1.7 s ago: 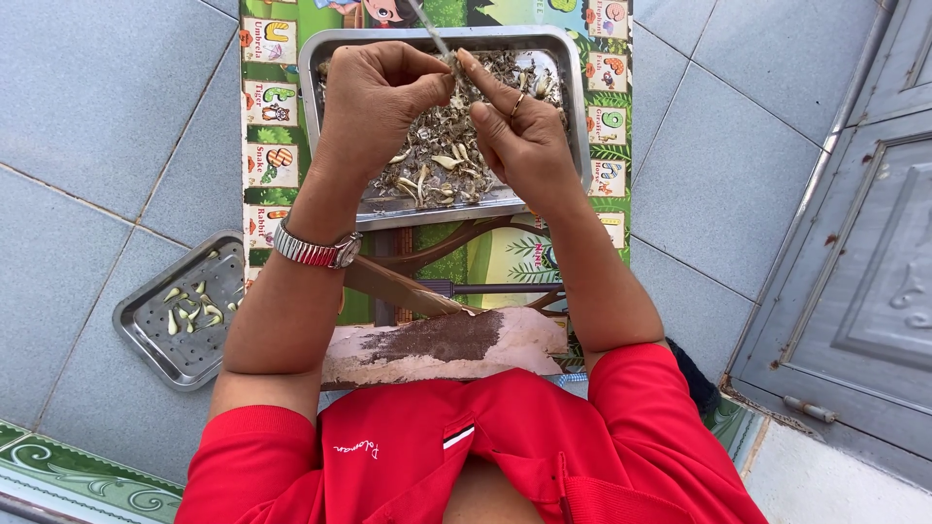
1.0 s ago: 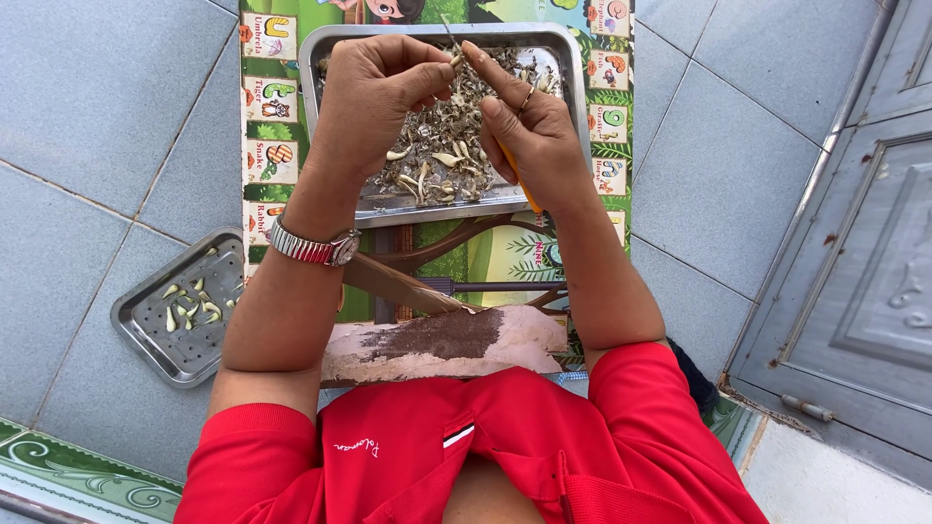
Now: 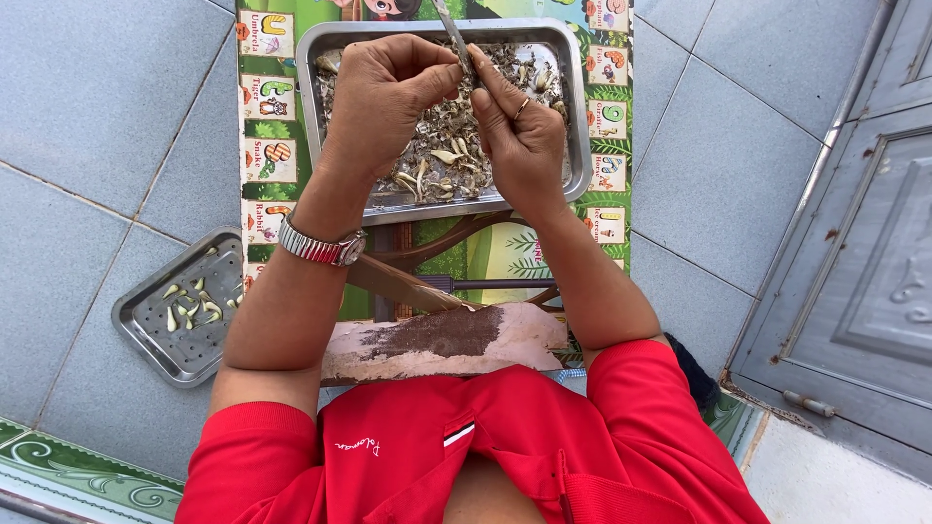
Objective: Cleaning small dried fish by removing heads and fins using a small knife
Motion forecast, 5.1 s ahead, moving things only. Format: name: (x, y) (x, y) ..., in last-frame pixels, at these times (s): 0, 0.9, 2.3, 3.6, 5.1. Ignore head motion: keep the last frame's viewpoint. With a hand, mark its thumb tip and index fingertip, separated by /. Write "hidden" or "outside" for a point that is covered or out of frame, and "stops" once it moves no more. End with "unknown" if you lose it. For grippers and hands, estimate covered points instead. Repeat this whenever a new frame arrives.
small knife with orange handle: (475, 84) (485, 89) (499, 103) (491, 81) (511, 113)
small pale garlic clove: (460, 65) (465, 60) (465, 49) (482, 71) (473, 58)
left hand: (461, 71)/(462, 69) (467, 66)/(471, 62) (458, 57)/(465, 62) (480, 79)/(483, 85) (466, 64)/(469, 69)
right hand: (475, 96)/(475, 52) (485, 98)/(487, 35) (502, 91)/(490, 29) (490, 89)/(485, 72) (505, 83)/(499, 32)

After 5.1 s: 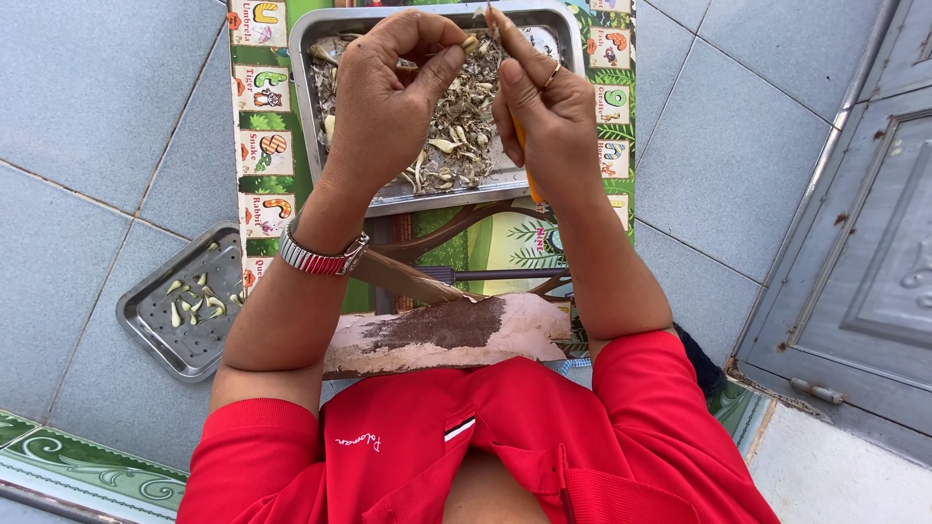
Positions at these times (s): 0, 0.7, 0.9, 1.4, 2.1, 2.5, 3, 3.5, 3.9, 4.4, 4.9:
small knife with orange handle: (508, 99) (479, 83) (489, 83) (483, 87) (483, 88) (482, 86) (483, 82) (483, 81) (519, 94) (508, 102) (500, 106)
small pale garlic clove: (467, 42) (452, 54) (466, 59) (454, 50) (449, 52) (459, 72) (457, 63) (460, 55) (473, 47) (470, 47) (466, 37)
left hand: (460, 48)/(464, 54) (443, 59)/(442, 66) (453, 66)/(458, 70) (441, 57)/(457, 82) (439, 50)/(448, 73) (467, 81)/(460, 89) (457, 62)/(470, 62) (471, 50)/(479, 53) (477, 50)/(487, 47) (463, 54)/(486, 47) (465, 46)/(473, 49)
right hand: (501, 68)/(494, 15) (481, 94)/(472, 32) (488, 82)/(489, 28) (483, 98)/(472, 34) (477, 95)/(481, 38) (475, 97)/(481, 40) (478, 93)/(480, 31) (479, 91)/(479, 38) (517, 66)/(504, 17) (500, 76)/(488, 17) (493, 84)/(477, 20)

